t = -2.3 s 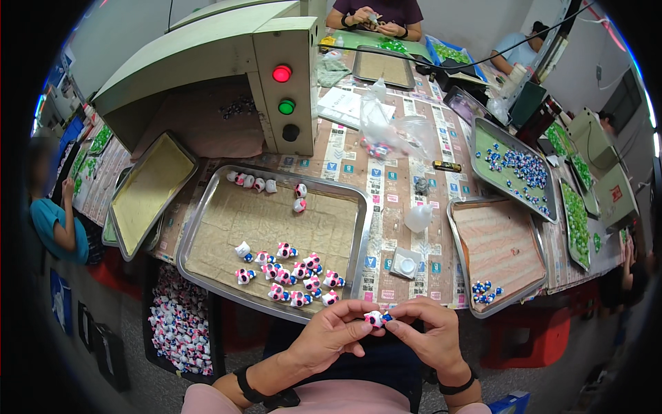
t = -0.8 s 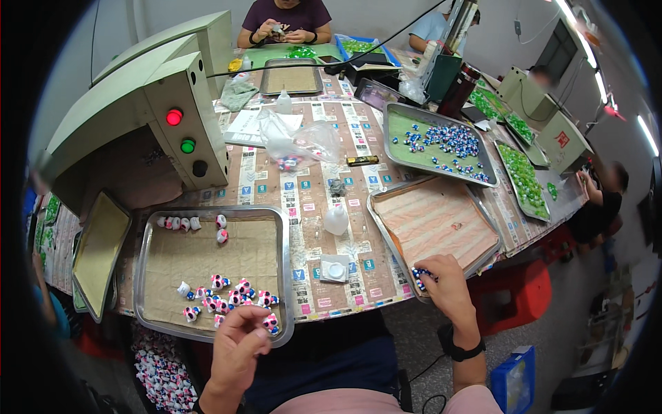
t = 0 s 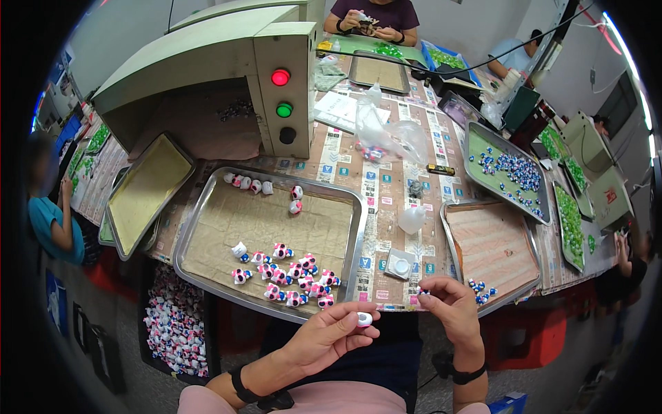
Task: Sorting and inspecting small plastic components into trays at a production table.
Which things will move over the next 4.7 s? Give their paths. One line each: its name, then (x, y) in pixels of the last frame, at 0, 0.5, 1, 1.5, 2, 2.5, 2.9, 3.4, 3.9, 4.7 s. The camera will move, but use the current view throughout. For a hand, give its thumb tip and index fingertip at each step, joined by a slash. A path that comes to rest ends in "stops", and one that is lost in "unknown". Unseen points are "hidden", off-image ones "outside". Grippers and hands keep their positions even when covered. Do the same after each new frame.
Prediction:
white and pink toy head: (364, 320) (367, 322) (369, 317) (372, 317) (369, 324) (302, 265) (306, 250) stops
small blue toy body: (424, 294) (409, 268) (407, 268) (385, 315) (379, 323) (312, 260) (316, 251) stops
white and pink toy head: (255, 186) (255, 186) (255, 186) (255, 186) (255, 186) (255, 186) (255, 186) (255, 186) (258, 210) (268, 266)
white and pink toy head: (246, 183) (246, 183) (246, 183) (246, 183) (246, 183) (246, 183) (246, 183) (246, 183) (250, 213) (264, 284)
white and pink toy head: (238, 180) (238, 180) (238, 180) (238, 180) (238, 180) (238, 180) (238, 180) (238, 180) (238, 213) (246, 285)
white and pink toy head: (229, 177) (229, 177) (229, 177) (229, 177) (229, 177) (229, 177) (229, 177) hidden hidden (246, 300)
left hand: (355, 318)/(375, 308) (360, 321)/(373, 311) (362, 318)/(374, 305) (366, 322)/(375, 306) (367, 328)/(373, 312) (310, 270)/(310, 255) (299, 256)/(300, 240) (248, 205)/(240, 171) (263, 200)/(262, 184) (250, 259)/(271, 261)
right hand: (421, 299)/(420, 286) (413, 271)/(412, 263) (412, 273)/(411, 265) (390, 323)/(391, 309) (381, 328)/(382, 317) (393, 312)/(392, 300) (408, 310)/(407, 300) (408, 315)/(407, 307) (414, 318)/(416, 309) (492, 298)/(494, 291)

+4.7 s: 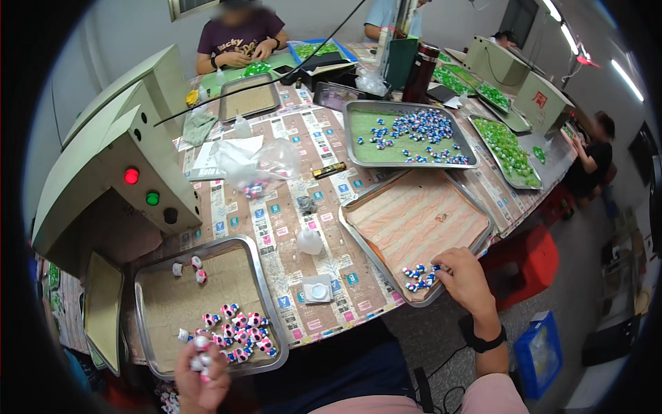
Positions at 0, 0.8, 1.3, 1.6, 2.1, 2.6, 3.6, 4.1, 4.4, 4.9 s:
white and pink toy head: (201, 343) (301, 349) (302, 357) (302, 356) (308, 351) (311, 353) (245, 353) (246, 356) stops
small blue toy body: (437, 268) (353, 304) (324, 288) (323, 285) (321, 336) (322, 353) (257, 354) stops
white and pink toy head: (205, 359) hidden hidden hidden hidden (303, 358) (258, 358) (234, 356) (258, 357) (305, 356)
small blue toy body: hidden hidden hidden hidden hidden hidden (410, 271) (416, 260) (380, 286) (328, 288)
white and pink toy head: (197, 364) (252, 369) (287, 368) (284, 366) (289, 364) (292, 365) (228, 367) (226, 368) (262, 368) (279, 368)
white and pink toy head: (206, 375) (296, 386) (295, 390) (294, 388) (299, 388) hidden hidden hidden (271, 391) (289, 392)
left hand: (190, 341)/(204, 336) (301, 349)/(318, 335) (296, 353)/(318, 345) (293, 353)/(314, 343) (301, 350)/(314, 341) (309, 355)/(314, 348) (255, 358)/(242, 348) (244, 356)/(244, 351) (282, 359)/(292, 359) (293, 357)/(309, 339)
right hand: (440, 271)/(439, 263) (358, 308)/(351, 298) (330, 292)/(325, 286) (331, 288)/(325, 282) (332, 337)/(321, 327) (330, 357)/(321, 347) (417, 272)/(413, 265) (419, 263)/(414, 253) (385, 288)/(380, 278) (334, 292)/(329, 283)

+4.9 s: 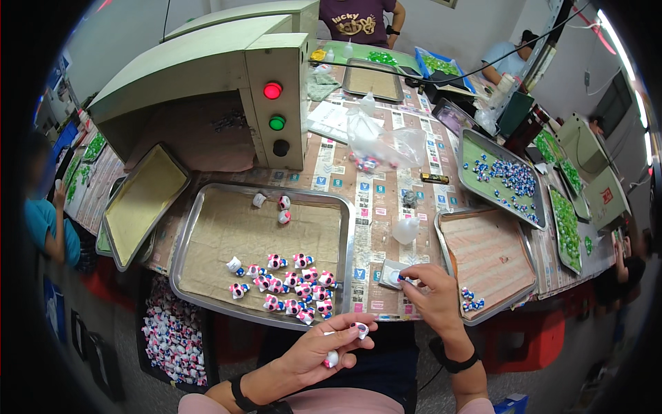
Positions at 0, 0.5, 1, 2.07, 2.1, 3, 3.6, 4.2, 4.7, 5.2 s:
white and pink toy head: (361, 330) (363, 325) (368, 325) (325, 320) (314, 315) (287, 301) (269, 291) stops
small blue toy body: (401, 278) (401, 280) (379, 323) (339, 321) (328, 316) (300, 300) (282, 289) stops
white and pink toy head: (329, 333) (332, 334) (335, 334) (303, 320) (292, 317) (309, 308) (349, 323) (351, 333) (362, 329) (367, 326)
small blue toy body: hidden hidden hidden hidden hidden (467, 284) (415, 283) (398, 274) (398, 277) (381, 326)
white and pink toy head: (331, 359) (332, 357) (338, 358) hidden hidden (298, 336) (330, 341) (324, 353) (333, 353) (339, 354)
left hand: (353, 327)/(370, 316) (352, 324)/(369, 312) (362, 331)/(372, 315) (332, 328)/(332, 314) (320, 322)/(321, 308) (306, 308)/(326, 285) (340, 314)/(361, 302) (346, 333)/(352, 327) (353, 330)/(366, 320) (360, 329)/(371, 316)
right hand: (406, 283)/(406, 273) (406, 287)/(407, 277) (384, 332)/(386, 317) (417, 327)/(423, 311) (430, 319)/(436, 305) (466, 288)/(470, 277) (416, 290)/(417, 278) (403, 277)/(402, 271) (403, 281)/(403, 275) (385, 332)/(385, 318)

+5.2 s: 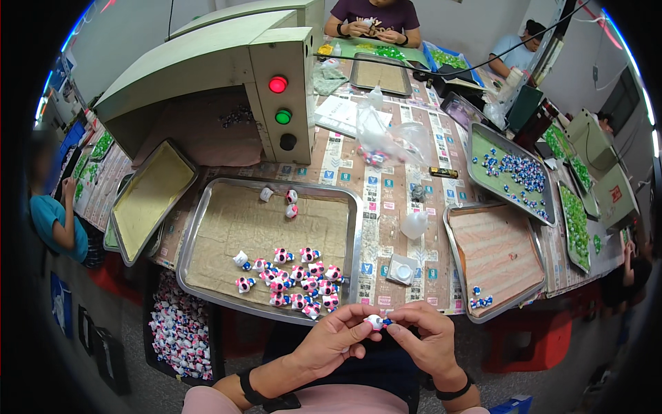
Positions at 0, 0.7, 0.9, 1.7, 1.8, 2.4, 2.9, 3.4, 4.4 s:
white and pink toy head: (373, 322) (366, 330) (359, 327) (279, 250) stops
small blue toy body: (387, 322) (377, 332) (369, 329) (287, 255) stops
white and pink toy head: (344, 350) hidden hidden hidden (296, 299) (369, 325) (371, 327) (368, 326) (376, 325)
small blue toy body: hidden hidden hidden (476, 289) (476, 288) (433, 299) (418, 277) (405, 268) (386, 326)
left hand: (366, 325)/(377, 311) (365, 334)/(371, 319) (357, 332)/(363, 320) (292, 281)/(287, 262) (310, 302)/(309, 275) (366, 328)/(380, 319) (360, 326)/(375, 318) (362, 333)/(374, 315) (371, 331)/(377, 315)
right hand: (390, 328)/(391, 314) (381, 337)/(380, 323) (379, 337)/(379, 322) (477, 294)/(480, 284) (474, 293)/(475, 285) (437, 307)/(438, 299) (422, 284)/(421, 275) (410, 274)/(409, 266) (389, 333)/(390, 319)

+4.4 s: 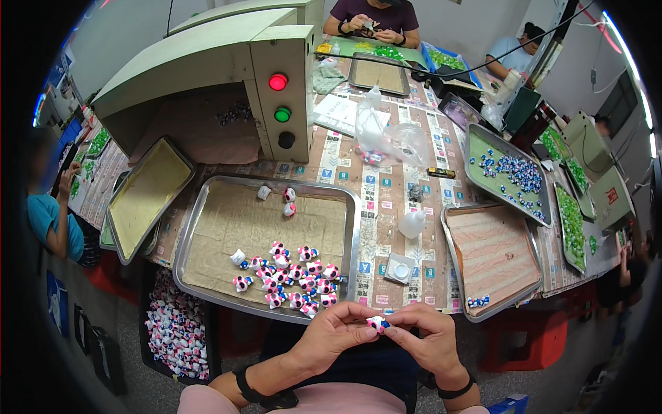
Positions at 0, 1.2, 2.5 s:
white and pink toy head: (374, 324) (280, 251) hidden
small blue toy body: (385, 325) (289, 248) hidden
three white and pink toy heads: (280, 199) (280, 199) (240, 201)
left hand: (370, 330)/(375, 314) (282, 259)/(279, 245) (239, 172)/(253, 184)
right hand: (388, 332)/(389, 318) (398, 320)/(397, 310) (495, 304)/(499, 297)

